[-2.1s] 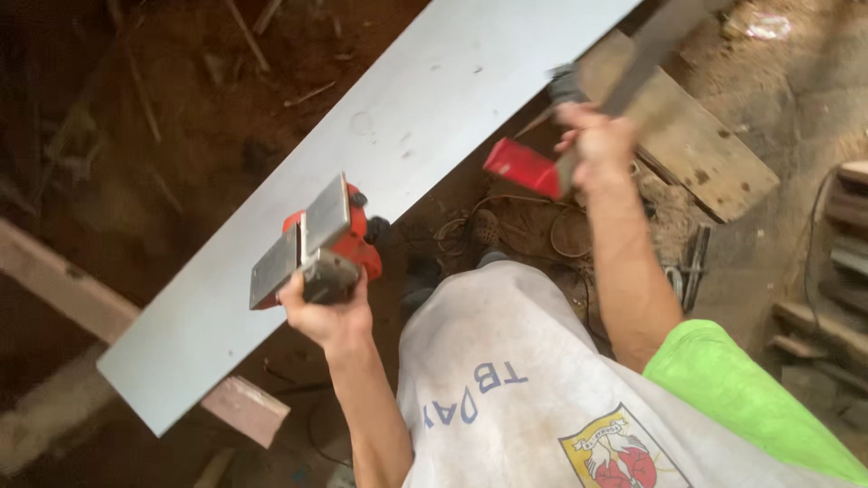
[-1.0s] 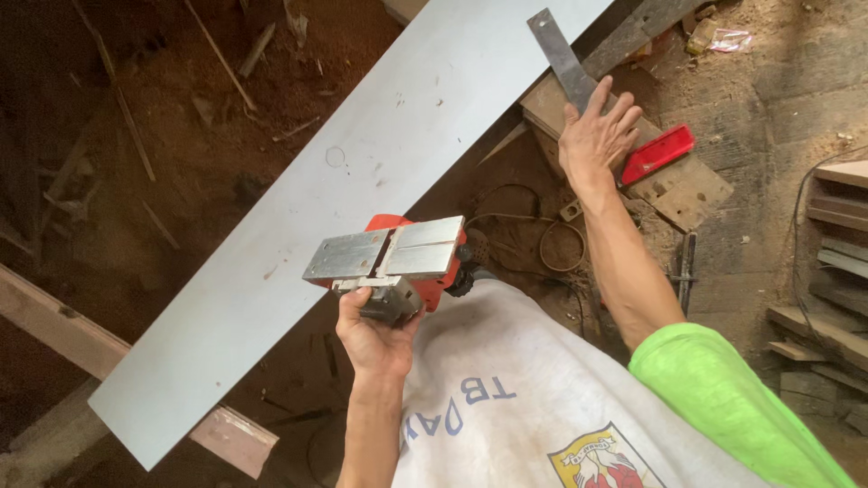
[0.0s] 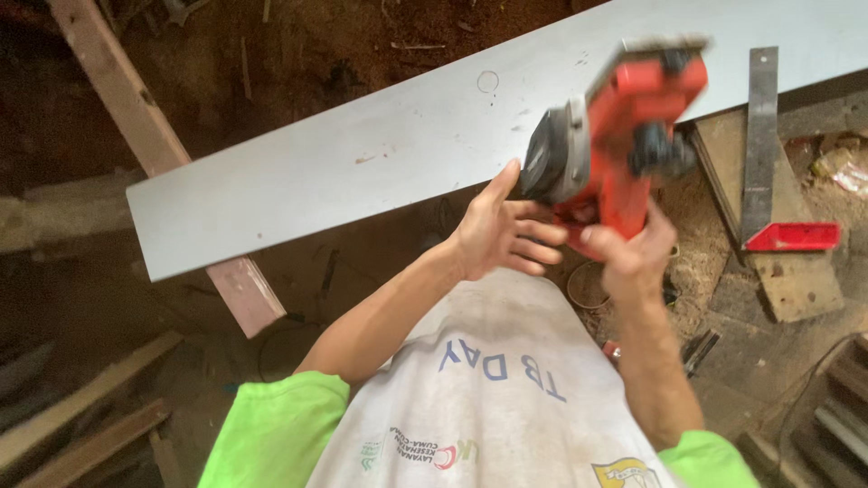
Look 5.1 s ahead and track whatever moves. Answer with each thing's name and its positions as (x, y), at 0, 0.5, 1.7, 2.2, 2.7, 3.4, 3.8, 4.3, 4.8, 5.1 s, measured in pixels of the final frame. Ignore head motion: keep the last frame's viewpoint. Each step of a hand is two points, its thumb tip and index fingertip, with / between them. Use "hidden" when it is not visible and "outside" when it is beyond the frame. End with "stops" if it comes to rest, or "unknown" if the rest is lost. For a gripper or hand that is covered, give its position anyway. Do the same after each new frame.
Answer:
red electric hand planer: (617, 142) (587, 166) (683, 301) (698, 348) (674, 316) (633, 323) (620, 306) (541, 195) (554, 219) (507, 283)
steel try square with red handle: (759, 176) (759, 176) (776, 198) (784, 246) (817, 297) stops
long board with one white face and one wood face: (515, 108) (515, 108) (515, 108) (515, 108) (543, 130) (426, 41) (496, 97) (561, 173) stops
left hand: (518, 175)/(540, 200) (447, 221)/(467, 169) (685, 192)/(719, 147) (694, 209)/(734, 211) (513, 197)/(550, 156) outside (512, 15)/(481, 3) (433, 94)/(434, 85) (396, 262)/(420, 251) (514, 341)/(509, 338)
right hand: (595, 234)/(603, 197) (586, 198)/(587, 185) (684, 331)/(678, 319) (692, 384)/(691, 372) (668, 353)/(670, 336) (623, 366)/(630, 348) (614, 351)/(620, 332) (534, 239)/(550, 221) (481, 237)/(490, 217) (607, 309)/(617, 310)

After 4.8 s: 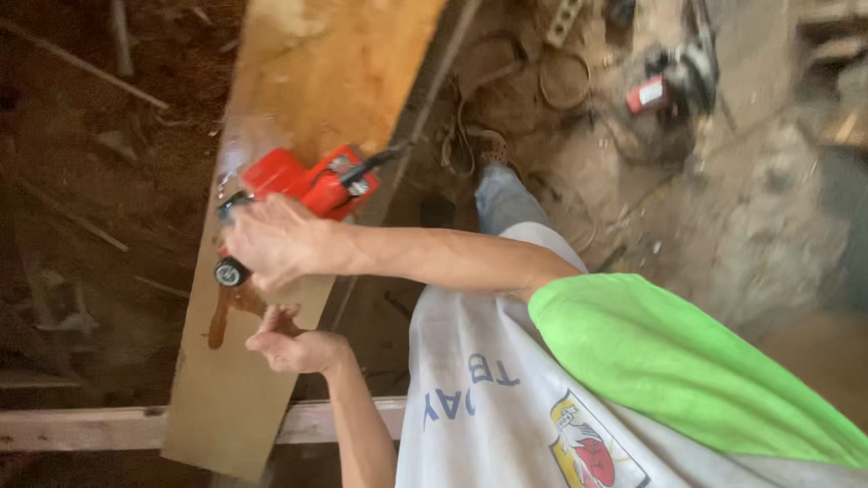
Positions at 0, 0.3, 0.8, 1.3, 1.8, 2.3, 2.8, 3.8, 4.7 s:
red electric hand planer: (298, 197) (332, 264) stops
black T-shaped socket wrench: hidden hidden hidden hidden hidden hidden (566, 151) (400, 148) (339, 42)
left hand: (249, 347)/(274, 311) (378, 289)/(392, 282) (583, 204)/(569, 202) (532, 197)/(523, 196) (532, 229)/(527, 229) (541, 235)/(534, 233) (552, 204)/(548, 206) (387, 222)/(411, 213) (363, 81)/(383, 80)
right hand: (272, 268)/(264, 248) (397, 200)/(401, 192) (571, 203)/(569, 194) (548, 160)/(548, 162) (538, 178)/(543, 176) (554, 216)/(548, 219) (555, 164)/(567, 161) (416, 179)/(426, 175) (381, 71)/(371, 54)

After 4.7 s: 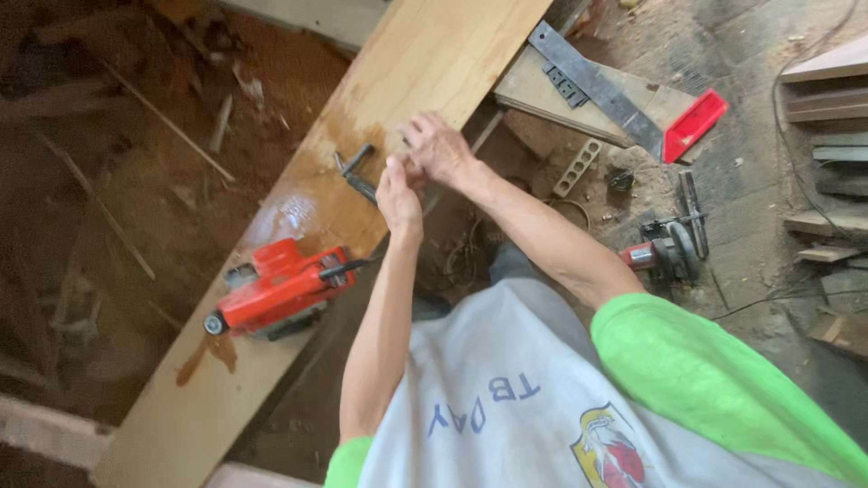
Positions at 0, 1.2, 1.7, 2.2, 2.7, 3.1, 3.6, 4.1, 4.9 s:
red electric hand planer: (278, 291) (278, 291) (267, 282) (253, 304) (268, 476) (252, 415) (264, 342) (242, 315) (242, 310)
metal planer blade clamp plate: hidden (473, 106) hidden hidden hidden hidden (348, 270) (302, 233) (293, 261)
left hand: (392, 160)/(411, 160) (433, 125)/(441, 113) (277, 284)/(301, 263) (286, 302)/(317, 278) (284, 461)/(282, 419) (262, 440)/(245, 419) (279, 336)/(232, 344) (272, 310)/(224, 342) (282, 310)/(220, 332)
right hand: (411, 150)/(405, 132) (494, 101)/(486, 92) (265, 281)/(249, 228) (286, 277)/(261, 241) (330, 421)/(298, 427) (361, 344)/(332, 336) (355, 283)/(340, 264) (301, 223)/(303, 221) (290, 252)/(281, 254)

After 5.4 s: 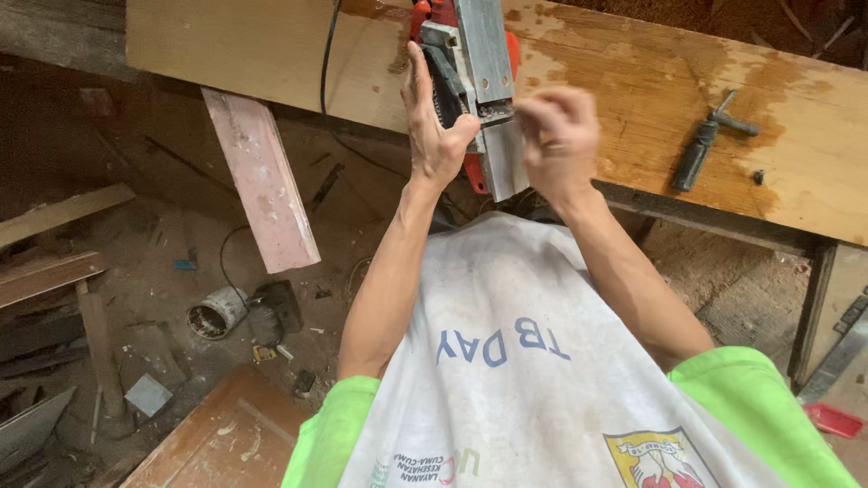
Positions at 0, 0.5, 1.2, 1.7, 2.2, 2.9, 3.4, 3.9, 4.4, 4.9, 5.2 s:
metal planer blade clamp plate: (499, 118) (499, 115) (534, 126) (498, 114) (493, 115) (487, 112) (488, 114) (487, 116) (496, 110) stops
left hand: (467, 117)/(411, 43) (468, 114)/(417, 40) (464, 117)/(411, 40) (465, 115)/(411, 39) (464, 114)/(411, 40) (462, 108)/(404, 46) (466, 115)/(407, 43) (467, 114)/(410, 43) (469, 100)/(421, 46) (475, 111)/(417, 51) (474, 111)/(416, 53)
right hand: (525, 115)/(518, 102) (519, 137)/(505, 108) (552, 128)/(545, 114) (516, 130)/(507, 113) (518, 136)/(502, 115) (515, 128)/(489, 109) (504, 121)/(492, 107) (489, 115)/(491, 107) (525, 112)/(519, 113) (518, 107)/(517, 110) (516, 109)/(516, 113)

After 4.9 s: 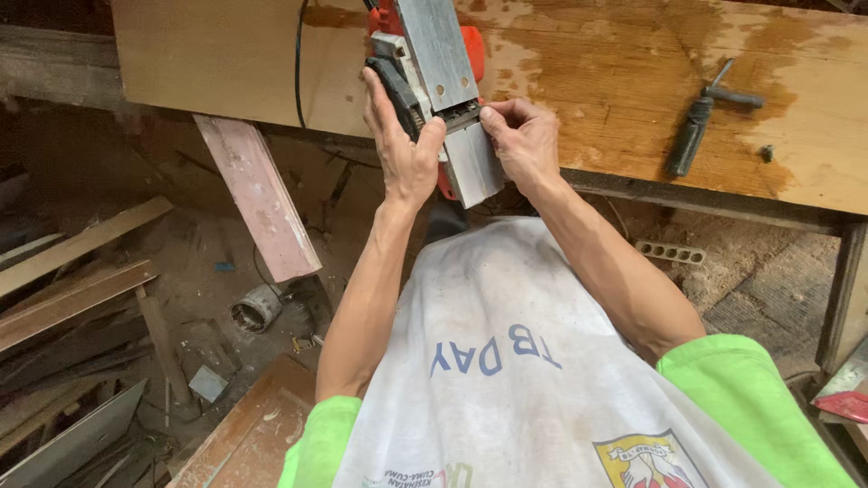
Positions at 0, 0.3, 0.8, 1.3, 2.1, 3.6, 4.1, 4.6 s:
red electric hand planer: (434, 92) (431, 89) (433, 87) (432, 93) (438, 80) (392, 71) (400, 68) (405, 78)
metal planer blade clamp plate: (461, 117) (461, 116) (463, 114) (458, 118) (459, 119) (422, 104) (427, 104) hidden
small black bolt: (766, 152) (766, 152) (766, 152) (766, 152) (766, 152) (443, 91) hidden hidden
left hand: (434, 122)/(366, 71) (433, 122)/(367, 72) (432, 119)/(368, 72) (427, 129)/(370, 73) (428, 126)/(373, 78) (405, 106)/(362, 65) (410, 107)/(370, 68) (412, 99)/(370, 54)
right hand: (482, 110)/(483, 112) (482, 112)/(483, 114) (484, 110)/(484, 112) (475, 107)/(487, 108) (507, 106)/(524, 96) (458, 94)/(453, 87) (444, 89)/(467, 92) (461, 93)/(448, 81)

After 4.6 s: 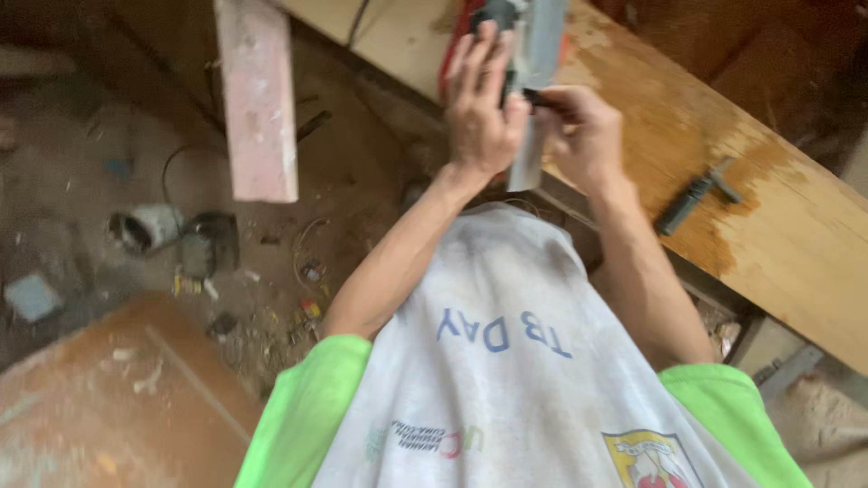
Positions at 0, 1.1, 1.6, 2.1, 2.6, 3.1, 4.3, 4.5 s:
red electric hand planer: (522, 68) (530, 50) (538, 73) (552, 66) (553, 75) (542, 71) (536, 61) (531, 60)
black T-shaped socket wrench: (696, 195) (696, 195) (696, 195) (696, 195) (683, 153) (606, 98) (618, 96) (598, 113)
left hand: (512, 91)/(506, 29) (537, 86)/(529, 30) (524, 95)/(519, 36) (531, 101)/(526, 46) (539, 101)/(549, 62) (541, 108)/(564, 76) (563, 118)/(558, 94) (557, 101)/(557, 89)
right hand: (546, 109)/(544, 92) (571, 90)/(570, 93) (546, 103)/(555, 101) (573, 103)/(579, 114) (682, 153)/(685, 133) (600, 103)/(598, 89) (617, 93)/(638, 70) (618, 76)/(621, 82)

